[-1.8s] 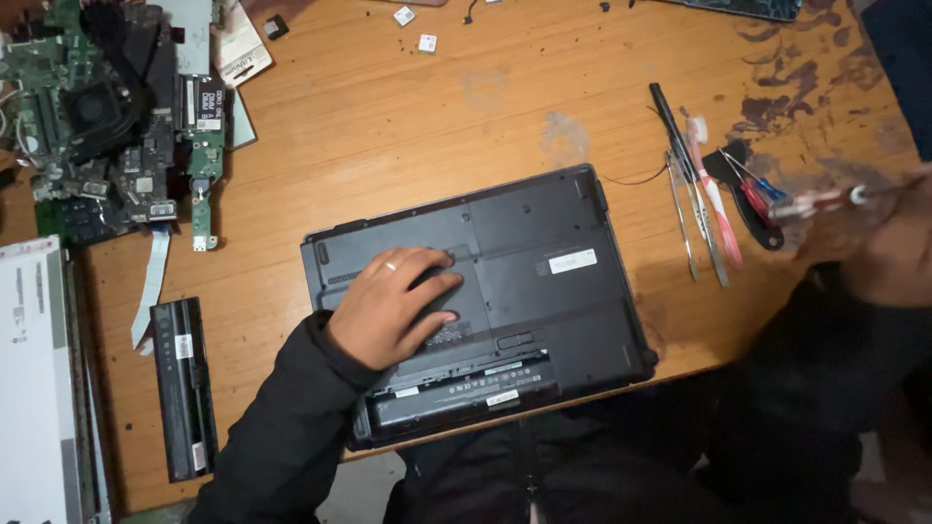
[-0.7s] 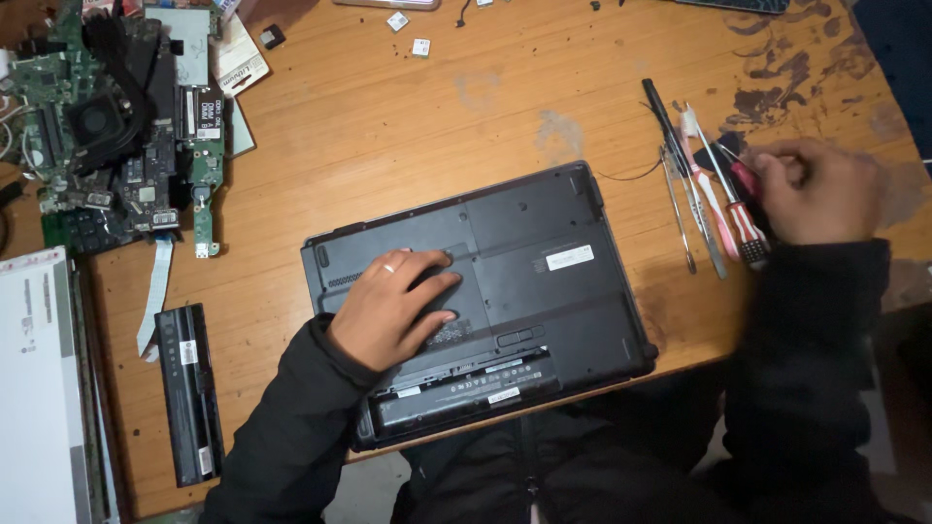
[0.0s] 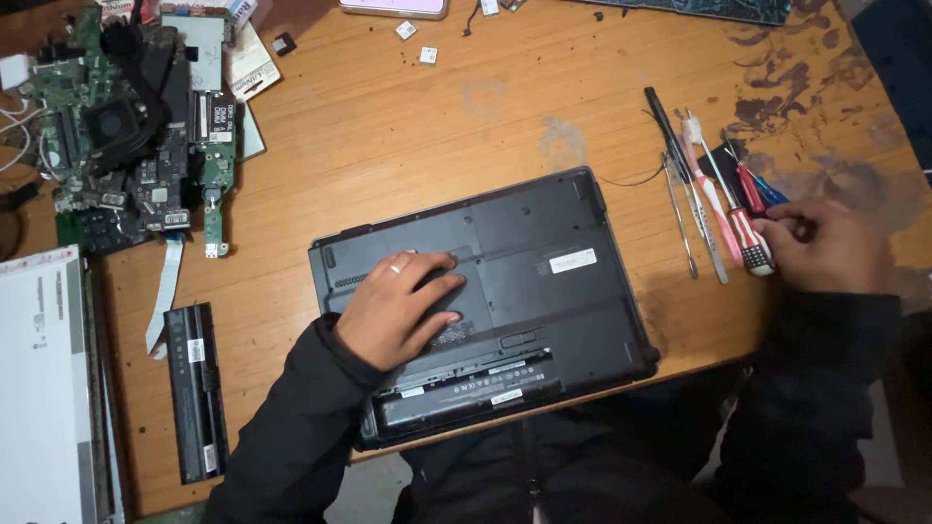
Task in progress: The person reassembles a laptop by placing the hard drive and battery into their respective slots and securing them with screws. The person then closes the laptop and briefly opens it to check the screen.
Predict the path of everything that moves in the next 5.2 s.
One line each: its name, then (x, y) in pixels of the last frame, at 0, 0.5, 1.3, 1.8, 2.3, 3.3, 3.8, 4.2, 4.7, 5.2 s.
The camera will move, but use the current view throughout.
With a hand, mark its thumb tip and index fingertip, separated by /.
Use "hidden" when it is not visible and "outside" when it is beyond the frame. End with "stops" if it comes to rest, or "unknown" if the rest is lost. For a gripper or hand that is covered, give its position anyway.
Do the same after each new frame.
black plastic scraper: (737, 189) (741, 192) (753, 187) (752, 175) (781, 159) (790, 175) (767, 181) (761, 190) stops
small red screwdriver: (748, 186) (748, 186) (750, 185) (738, 195) (736, 206) stops
small blue screwdriver: (766, 191) (766, 191) (775, 185) hidden hidden (774, 198) (750, 205) stops
left hand: (454, 318)/(456, 279) (453, 319)/(455, 280) (455, 317)/(457, 279) (456, 317)/(456, 277) (455, 316)/(458, 275) (457, 317)/(460, 280) (374, 312)/(365, 278) (317, 397)/(297, 374) (406, 400)/(379, 358) (394, 386)/(362, 352)
right hand: (764, 224)/(779, 223) (755, 224)/(786, 216) (756, 225)/(798, 218) (772, 213)/(797, 204) (799, 211)/(817, 205) (809, 214)/(828, 211) (791, 214)/(824, 201) (686, 269)/(702, 258) (503, 397)/(485, 347) (532, 359)/(533, 314)

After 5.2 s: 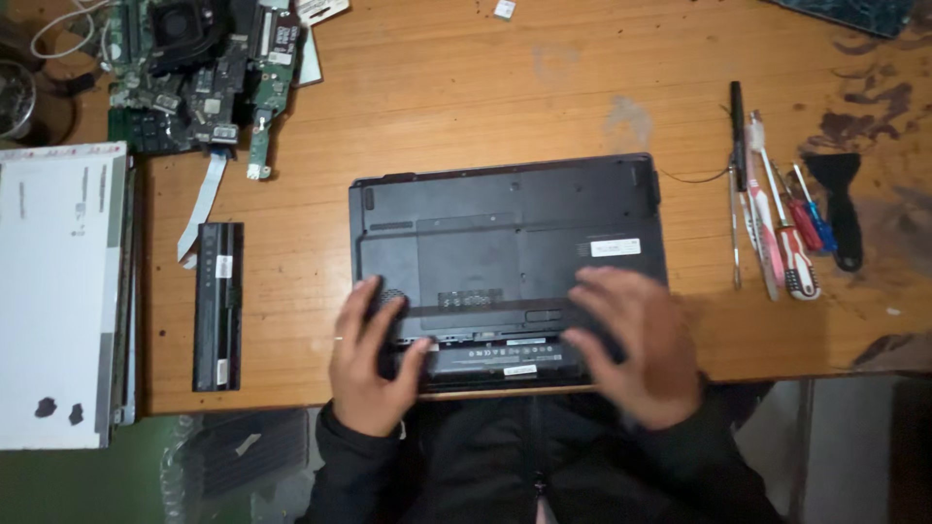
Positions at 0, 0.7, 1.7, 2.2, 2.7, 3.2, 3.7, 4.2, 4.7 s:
black Compaq laptop: (510, 274) (501, 281) (500, 271) (498, 276) (501, 272) (498, 211) (518, 256) (509, 281) (511, 267)
left hand: (422, 337)/(396, 299) (384, 297)/(342, 254) (389, 277)/(340, 240) (393, 276)/(341, 240) (382, 277)/(340, 233) (326, 286)/(279, 217) (283, 355)/(246, 295) (231, 407)/(246, 300) (169, 397)/(272, 273)
right hand: (567, 334)/(577, 289) (698, 308)/(692, 254) (653, 287)/(687, 228) (667, 282)/(693, 228) (650, 291)/(676, 214) (765, 265)/(747, 188) (836, 325)/(921, 200) (724, 302)/(781, 216) (751, 318)/(768, 221)

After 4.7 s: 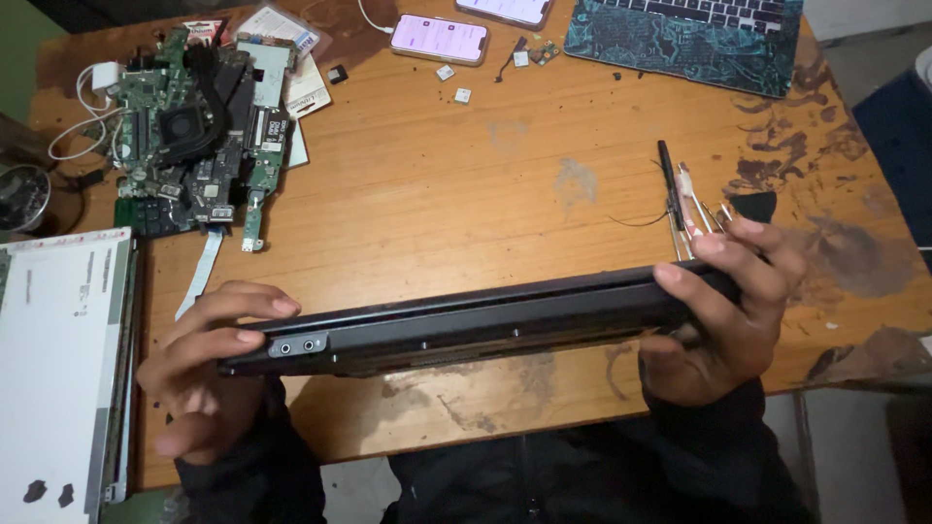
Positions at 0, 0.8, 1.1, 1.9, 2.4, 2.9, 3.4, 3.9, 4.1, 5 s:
black Compaq laptop: (478, 323) (485, 314) (482, 314) (488, 327) (492, 352) (492, 342) (458, 275) (456, 278) (449, 283) (453, 291)
left hand: (169, 444)/(263, 336) (166, 343)/(264, 296) (242, 276)/(267, 260) (297, 139)/(312, 142) (306, 167)/(310, 207) (309, 235)/(314, 268) (262, 170)/(267, 214) (272, 159)/(278, 205) (261, 165)/(280, 205) (252, 172)/(277, 211)
right hand: (649, 351)/(661, 272) (678, 370)/(674, 284) (693, 381)/(677, 284) (717, 511)/(727, 507) outside (745, 471)/(741, 438) (653, 371)/(663, 346) (655, 379)/(664, 354) (644, 397)/(652, 375) (653, 396)/(641, 350)

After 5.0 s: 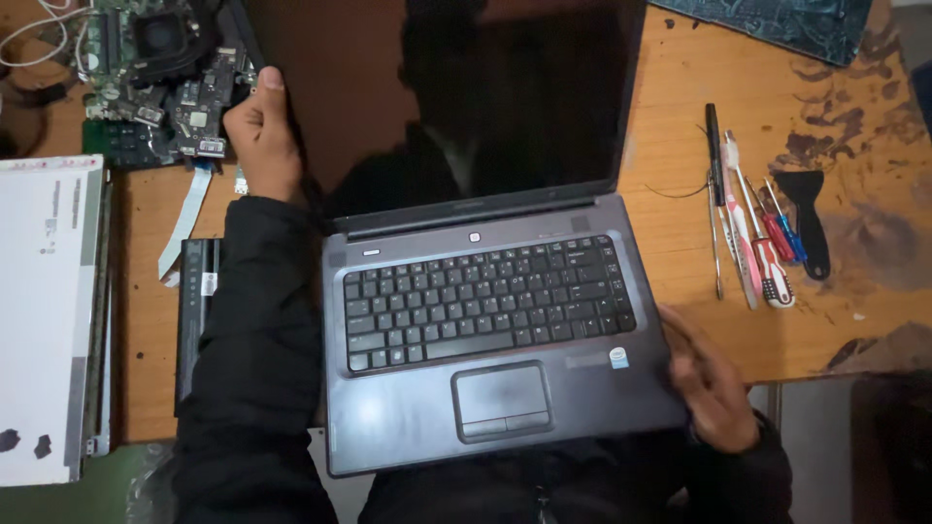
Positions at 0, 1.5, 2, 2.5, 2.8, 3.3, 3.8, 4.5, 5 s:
black Compaq laptop: (475, 230) (478, 212) (479, 218) (481, 215) (477, 217) (477, 209) stops
red and white handled screwdriver: (763, 246) (763, 246) (763, 246) (763, 246) (763, 246) (748, 219) (809, 203) outside (798, 176)
left hand: (266, 73)/(289, 126) (255, 89)/(282, 133) (240, 84)/(291, 113) (260, 90)/(285, 139) (254, 90)/(285, 131) (260, 96)/(286, 142) stops
right hand: (673, 358)/(664, 312) (640, 333)/(658, 298) (643, 351)/(662, 311) (636, 340)/(657, 294) (645, 317)/(669, 287) (739, 215)/(757, 210) (797, 195)/(807, 205) outside (758, 154)/(776, 143)

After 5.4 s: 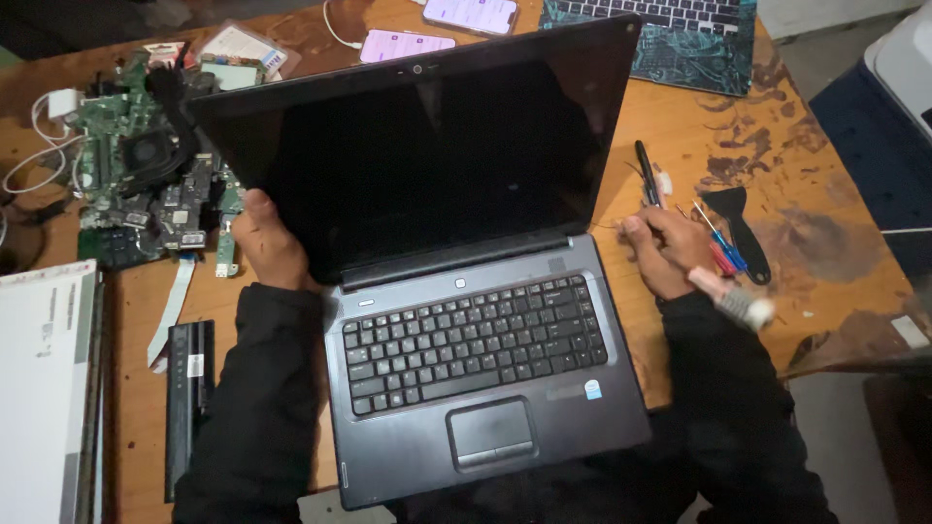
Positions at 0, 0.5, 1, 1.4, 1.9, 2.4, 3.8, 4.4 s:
black Compaq laptop: (459, 274) (463, 281) (467, 283) (465, 288) (472, 291) (475, 292) (473, 283) (474, 284)
red and white handled screwdriver: (706, 281) (767, 291) (725, 240) (720, 219) stops
left hand: (250, 192)/(281, 219) (259, 207)/(295, 197) (258, 198)/(298, 226) (255, 204)/(297, 225) (348, 341)/(326, 324) (361, 343)/(340, 315) (358, 337)/(339, 309) (358, 336)/(338, 307)
right hand: (628, 217)/(625, 228) (697, 223)/(700, 206) (740, 280)/(756, 275) (735, 275)/(752, 273) (596, 297)/(613, 268) (605, 303)/(615, 270) (613, 297)/(613, 259) (608, 300)/(608, 250)

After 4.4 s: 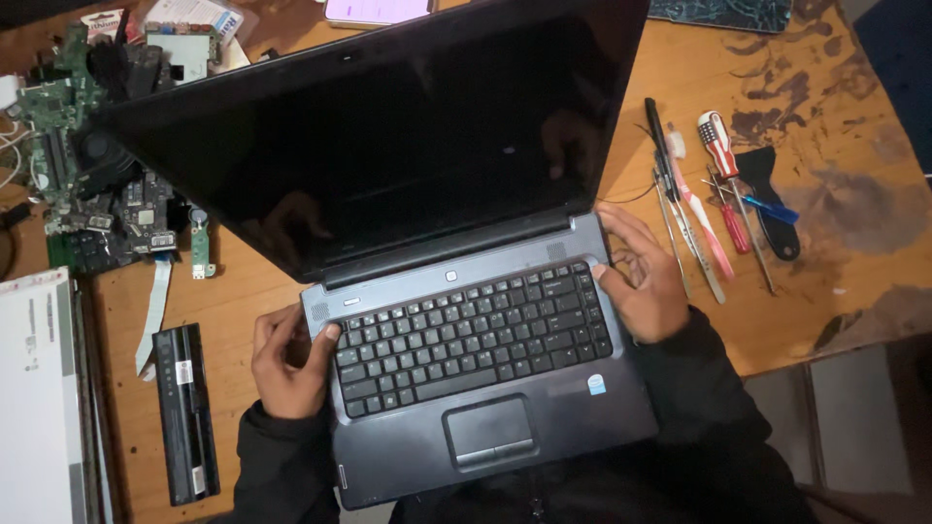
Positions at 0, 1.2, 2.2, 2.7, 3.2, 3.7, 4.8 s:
black Compaq laptop: (450, 266) (447, 262) (446, 261) (452, 278) (468, 342) (482, 360) (480, 366)
left hand: (332, 331)/(307, 303) (315, 311)/(294, 288) (109, 90)/(106, 66) (95, 211)/(95, 188) (248, 488)/(250, 458) (342, 488)/(348, 452) (347, 491)/(309, 436)
right hand: (598, 273)/(596, 218) (593, 264)/(625, 187) (584, 252)/(594, 199) (612, 230)/(607, 200) (681, 224)/(620, 210) (644, 311)/(648, 279) (648, 428)/(642, 355)

